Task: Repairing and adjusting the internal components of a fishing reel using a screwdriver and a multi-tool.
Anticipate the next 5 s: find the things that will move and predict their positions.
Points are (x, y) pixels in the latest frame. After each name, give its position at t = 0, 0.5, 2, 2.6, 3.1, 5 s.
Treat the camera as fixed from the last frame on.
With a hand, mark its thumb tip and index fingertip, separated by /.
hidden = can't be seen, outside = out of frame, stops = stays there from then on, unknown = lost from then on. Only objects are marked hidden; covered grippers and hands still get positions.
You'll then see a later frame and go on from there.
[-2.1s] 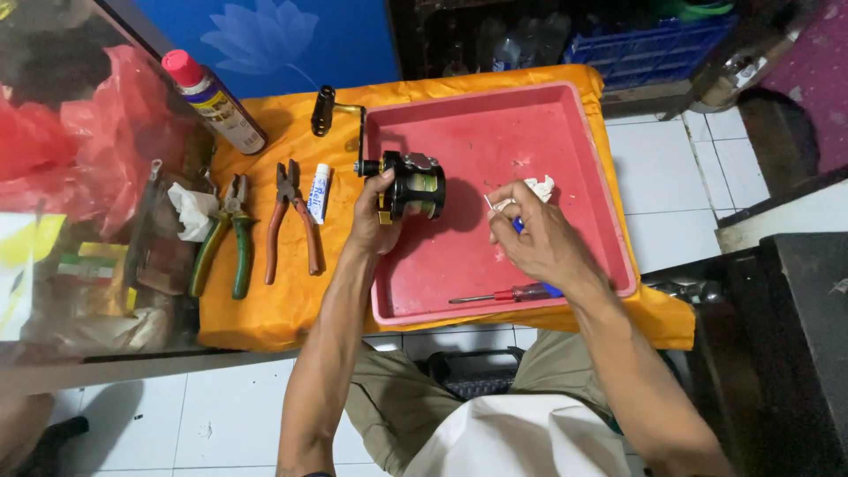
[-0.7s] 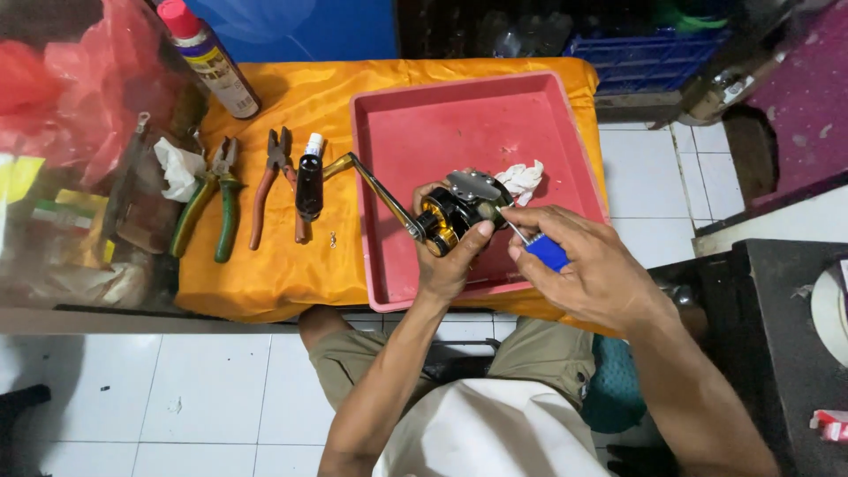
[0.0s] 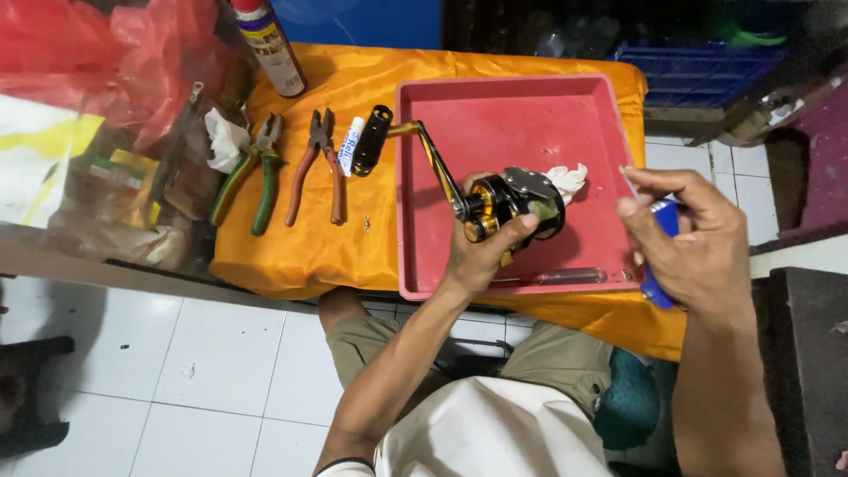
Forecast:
black and gold fishing reel: (514, 207) (433, 202) (399, 211) (498, 157) (490, 153) (486, 148)
blue folding multi-tool: (661, 249) (716, 231) (313, 151) stops
left hand: (530, 221)/(501, 187) (429, 213)/(420, 177) (393, 229)/(385, 188) (505, 163)/(495, 137) (500, 153)/(490, 132) (472, 125)/(487, 118)
right hand: (626, 210)/(626, 183) (721, 155)/(715, 185) (319, 104)/(322, 90) (556, 113)/(560, 105) (600, 152)/(601, 155) unknown

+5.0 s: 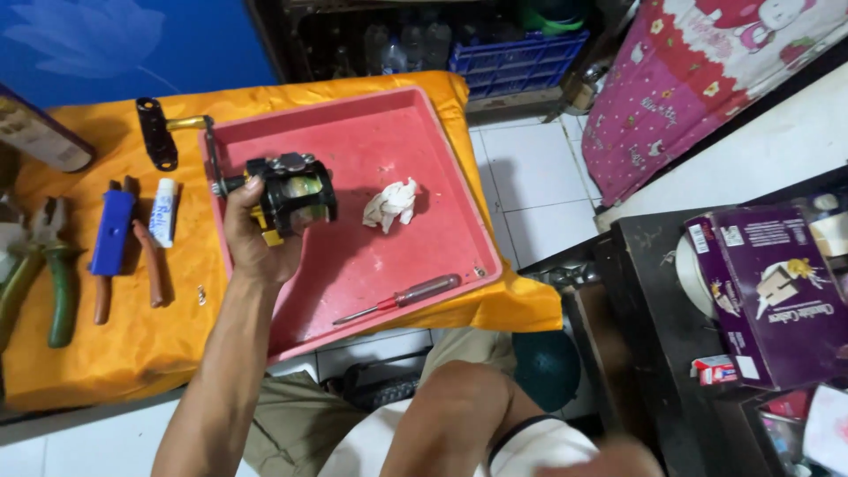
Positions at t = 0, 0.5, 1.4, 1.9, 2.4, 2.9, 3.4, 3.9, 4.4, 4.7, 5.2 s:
black and gold fishing reel: (288, 193) (291, 191) (276, 177) (263, 142) (262, 142) (264, 143) (267, 143) (263, 147) stops
red screwdriver with clear handle: (403, 298) (403, 298) (373, 305) (378, 161) (418, 152) (416, 135) (401, 185) (377, 208) (376, 205) stops
left hand: (258, 176)/(280, 162) (268, 183)/(275, 166) (270, 174)/(259, 139) (260, 141)/(252, 113) (276, 151)/(253, 113) (283, 156)/(257, 115) (289, 156)/(261, 116) (289, 163)/(247, 106) (288, 166)/(252, 112) (292, 165)/(262, 119) (290, 165)/(256, 112)

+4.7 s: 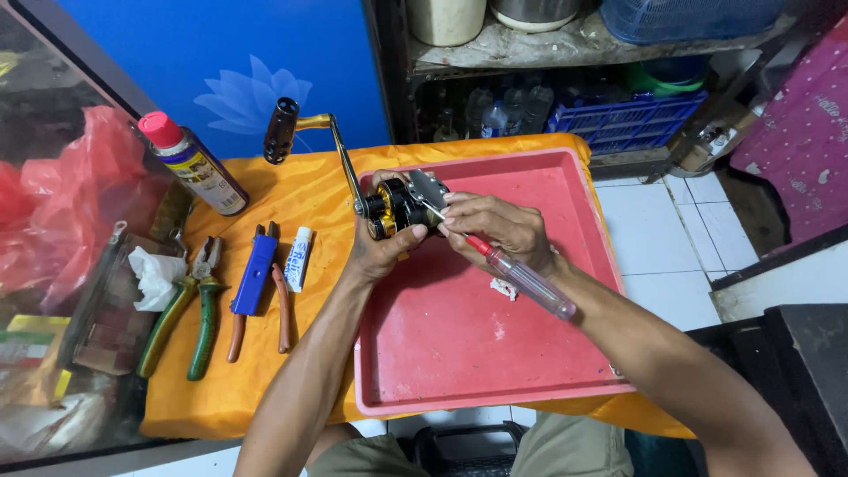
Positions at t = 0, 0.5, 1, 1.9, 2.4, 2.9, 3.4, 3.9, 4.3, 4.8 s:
red screwdriver with clear handle: (504, 262) (505, 261) (508, 263) (503, 273) (514, 262) (515, 246) (503, 251) (510, 250) (518, 247) (523, 247)
left hand: (432, 223)/(409, 177) (429, 222)/(402, 171) (428, 223)/(409, 179) (427, 224)/(416, 188) (394, 221)/(403, 201) (417, 225)/(410, 193) (433, 220)/(404, 172) (432, 218)/(400, 168) stops
right hand: (446, 225)/(445, 228) (443, 224)/(444, 224) (444, 227)/(445, 228) (443, 231)/(443, 237) (447, 221)/(456, 223) (449, 212)/(461, 217) (444, 207)/(459, 216) (443, 212)/(456, 217) (447, 213)/(461, 219) (449, 216)/(464, 221)

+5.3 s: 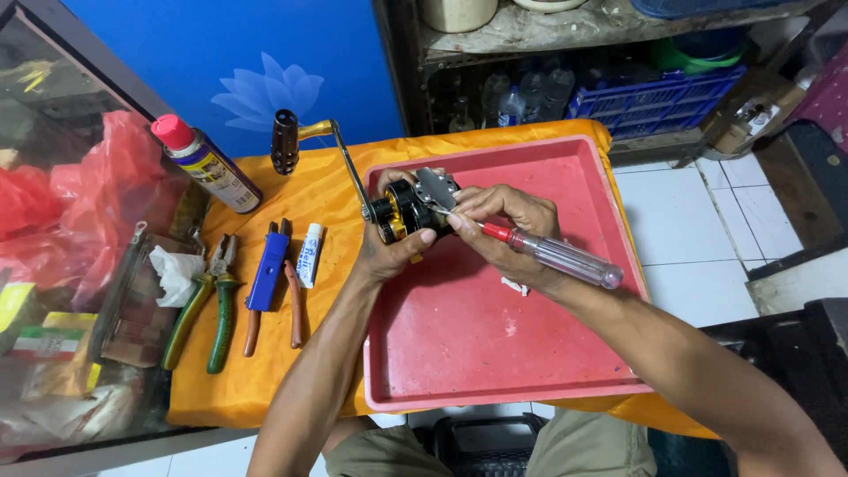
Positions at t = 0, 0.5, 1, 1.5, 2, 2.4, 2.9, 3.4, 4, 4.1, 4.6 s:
black and gold fishing reel: (416, 205) (416, 205) (416, 205) (418, 207) (404, 201) (410, 203) (434, 223) (436, 224) (416, 234) (418, 234) (426, 241)
red screwdriver with clear handle: (533, 245) (534, 244) (532, 244) (536, 248) (507, 236) (502, 261) (502, 286) stops
left hand: (438, 234)/(416, 181) (429, 234)/(409, 185) (434, 234)/(412, 186) (434, 237)/(412, 188) (400, 195)/(378, 155) (415, 199)/(380, 151) (429, 235)/(429, 185) (394, 176)/(433, 178) (384, 171)/(418, 192) (393, 172)/(420, 195) (423, 180)/(433, 204)
right hand: (448, 217)/(466, 222) (450, 218)/(468, 221) (451, 215)/(469, 219) (452, 220)/(470, 223) (488, 197)/(477, 191) (511, 232)/(494, 228) (432, 268)/(439, 183) (435, 265)/(443, 193) (430, 279)/(420, 207) (436, 282)/(423, 205) (441, 275)/(436, 210)

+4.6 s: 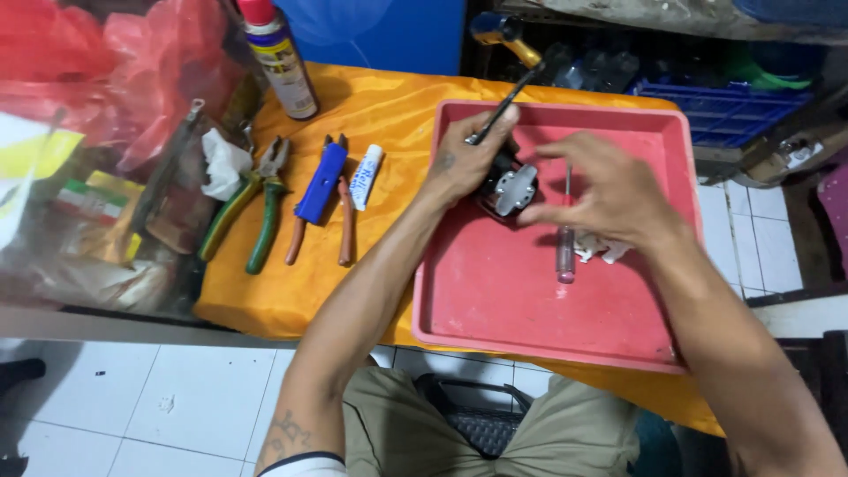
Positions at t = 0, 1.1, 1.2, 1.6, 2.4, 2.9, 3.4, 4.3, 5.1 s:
black and gold fishing reel: (504, 183) (497, 201) (511, 178) (508, 190) (510, 194) (514, 199) (517, 199) (513, 200) (504, 189)
blue folding multi-tool: (321, 182) (478, 82) (608, 88) (573, 169) (556, 167) (565, 168) (559, 164) (545, 158) (545, 144)
left hand: (522, 115)/(519, 145) (463, 124)/(439, 85) (525, 115)/(514, 138) (536, 135)/(527, 152) (538, 154)/(535, 150) (541, 158)/(535, 136) (549, 152)/(540, 149) (541, 158)/(519, 152) (525, 127)/(505, 143)
right hand: (523, 217)/(534, 148) (460, 122)/(455, 57) (571, 98)/(581, 51) (579, 143)/(548, 138) (564, 176)/(531, 131) (571, 167)/(537, 137) (563, 175)/(558, 138) (549, 183)/(558, 169) (561, 165)/(587, 167)

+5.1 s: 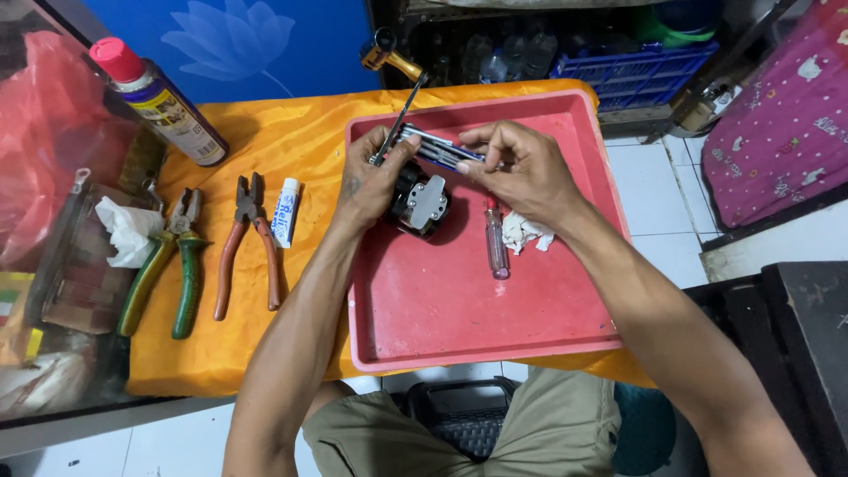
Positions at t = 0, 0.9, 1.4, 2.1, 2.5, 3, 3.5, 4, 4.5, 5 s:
black and gold fishing reel: (417, 200) (404, 207) (416, 221) (416, 224) (415, 224) (423, 215) (422, 219) (429, 217) (420, 204) (422, 201)
blue folding multi-tool: (444, 150) (425, 171) (492, 165) (480, 226) (475, 224) (532, 173) (517, 142) (468, 135) (458, 140) (462, 146)
left hand: (423, 137)/(410, 155) (395, 125)/(397, 155) (418, 139)/(432, 174) (426, 142)/(420, 179) (427, 143)/(420, 179) (435, 155)/(416, 174) (442, 168)/(402, 177) (450, 172)/(408, 176) (434, 159)/(388, 165) (436, 158)/(404, 163)
right hand: (461, 168)/(486, 166) (438, 216)/(428, 172) (494, 198)/(499, 149) (455, 243)/(445, 217) (450, 241)/(444, 215) (526, 131)/(506, 125) (542, 92)/(514, 96) (506, 95)/(488, 101) (474, 132)/(477, 118) (477, 162)/(484, 138)

